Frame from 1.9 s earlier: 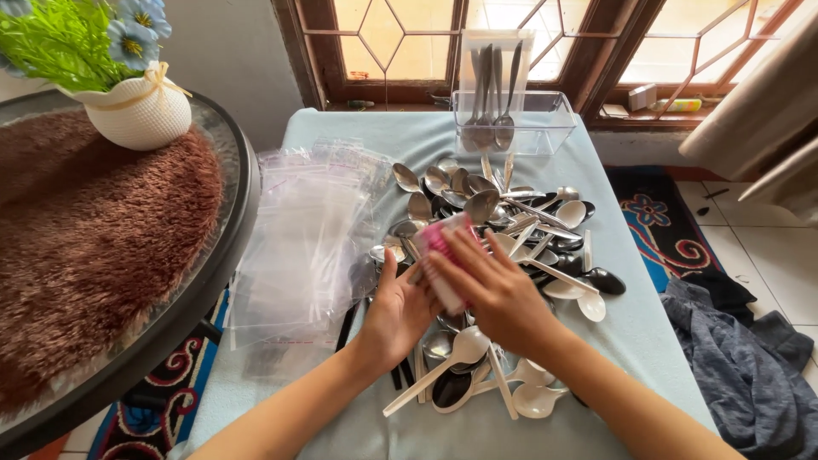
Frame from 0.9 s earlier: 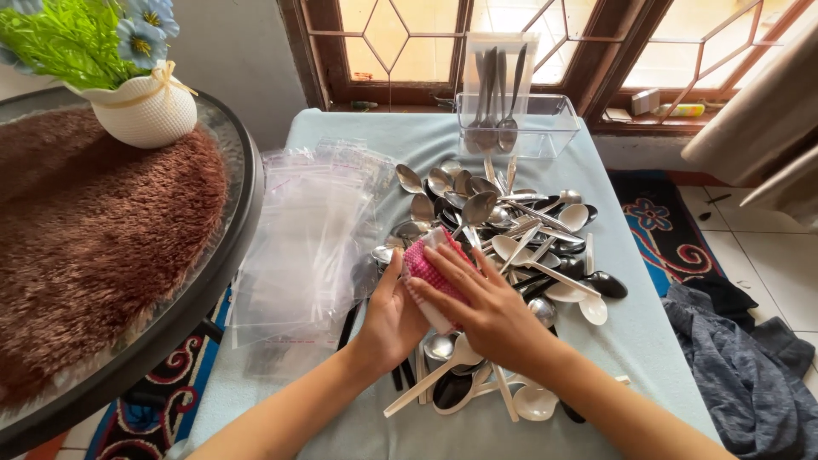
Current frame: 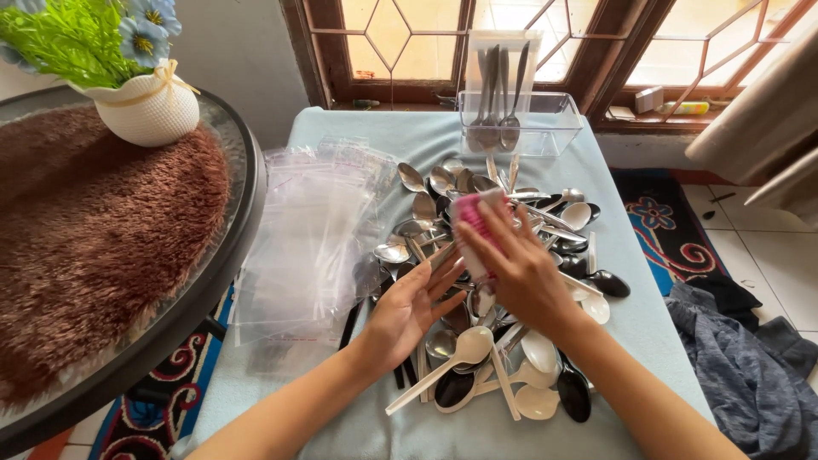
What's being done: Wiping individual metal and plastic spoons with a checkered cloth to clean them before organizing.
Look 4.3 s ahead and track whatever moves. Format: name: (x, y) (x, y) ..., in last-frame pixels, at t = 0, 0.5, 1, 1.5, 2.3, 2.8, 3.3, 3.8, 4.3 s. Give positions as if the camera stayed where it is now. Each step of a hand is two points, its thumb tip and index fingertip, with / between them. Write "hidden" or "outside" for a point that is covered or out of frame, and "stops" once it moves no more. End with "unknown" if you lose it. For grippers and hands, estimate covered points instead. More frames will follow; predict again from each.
red and white checkered cloth: (479, 227) (456, 249) (460, 245) (492, 215) (517, 205) (502, 217) (493, 221) (522, 205) (504, 214)
metal spoon: (452, 248) (463, 232) (467, 233) (464, 242) (468, 240) (465, 240) (459, 243) (466, 237) (467, 241)
right hand: (486, 261)/(451, 233) (468, 276)/(436, 249) (477, 274)/(446, 242) (506, 250)/(474, 220) (525, 242)/(489, 207) (513, 252)/(476, 218) (508, 255)/(470, 220) (527, 241)/(492, 206) (514, 252)/(480, 218)

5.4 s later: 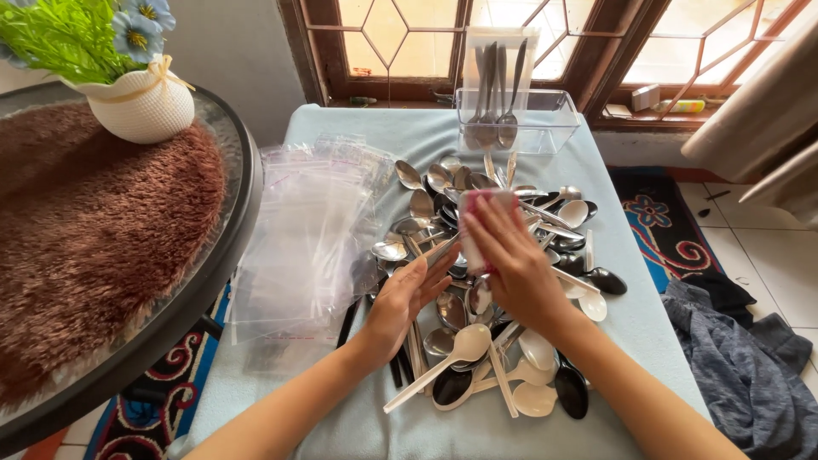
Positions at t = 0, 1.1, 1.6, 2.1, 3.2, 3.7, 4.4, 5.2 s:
red and white checkered cloth: (487, 225) (438, 266) (464, 239) (508, 206) (517, 200) (474, 230) (493, 213) (465, 239)
metal spoon: (456, 240) (467, 234) (461, 234) (449, 231) (464, 233) (450, 253) (461, 243) (451, 256)
left hand: (422, 262)/(447, 242) (384, 252)/(444, 243) (414, 257)/(444, 241) (416, 260)/(442, 240) (434, 272)/(451, 237) (448, 286)/(455, 256) (435, 276)/(457, 255) (431, 281)/(449, 266)
right hand: (485, 260)/(461, 223) (462, 296)/(413, 272) (470, 270)/(436, 249) (508, 246)/(478, 212) (527, 231)/(497, 193) (501, 258)/(460, 228) (513, 241)/(485, 204) (486, 263)/(447, 241)

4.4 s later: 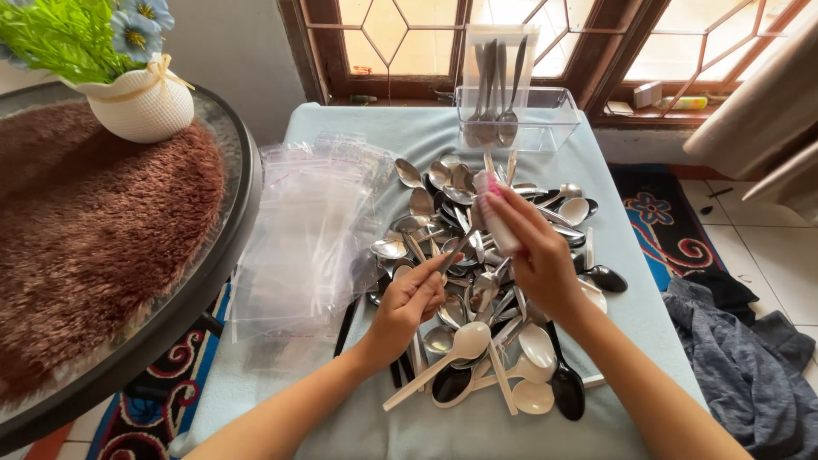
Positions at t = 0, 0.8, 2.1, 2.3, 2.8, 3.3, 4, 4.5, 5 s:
red and white checkered cloth: (495, 211) (466, 238) (491, 217) (477, 225) (479, 223) (462, 236) (427, 273) (431, 269) (464, 236)
metal spoon: (463, 241) (452, 254) (456, 245) (444, 240) (451, 245) (444, 254) (454, 219) (458, 224) (437, 253)
left hand: (436, 274)/(458, 253) (432, 279)/(450, 264) (418, 271)/(440, 255) (412, 263)/(435, 248) (420, 268)/(442, 253) (432, 258)/(464, 242) (375, 240)/(450, 238) (378, 239)/(450, 236) (417, 255)/(448, 237)
right hand: (514, 239)/(486, 202) (488, 262)/(448, 239) (508, 251)/(483, 210) (496, 255)/(464, 222) (507, 252)/(471, 219) (473, 265)/(441, 241) (448, 293)/(412, 290) (445, 292)/(414, 287) (471, 269)/(440, 256)

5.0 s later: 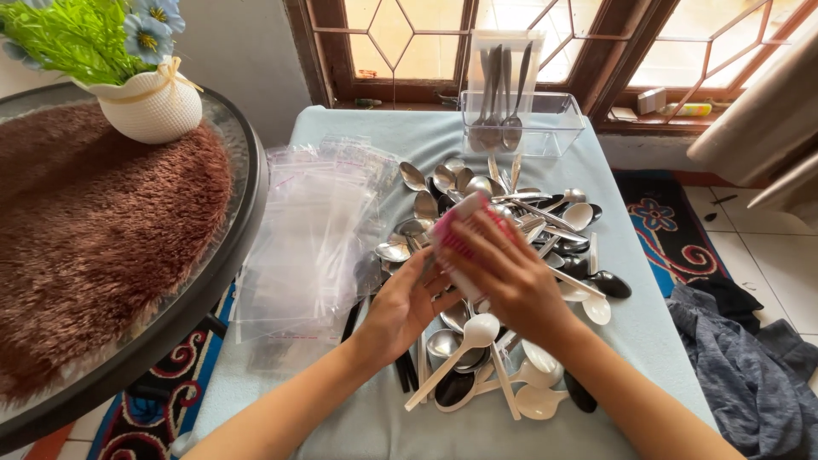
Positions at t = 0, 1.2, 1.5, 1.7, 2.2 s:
red and white checkered cloth: (468, 239) (507, 232) (511, 229) (490, 248) (491, 248)
metal spoon: (441, 256) (466, 237) (473, 240) (471, 239) (465, 234)
left hand: (421, 257)/(452, 240) (438, 270)/(442, 278) (442, 273)/(451, 281) (442, 274)/(453, 282) (437, 273)/(441, 279)
right hand: (474, 272)/(444, 259) (510, 243)/(505, 224) (519, 238)/(513, 217) (503, 255)/(497, 236) (507, 254)/(494, 230)

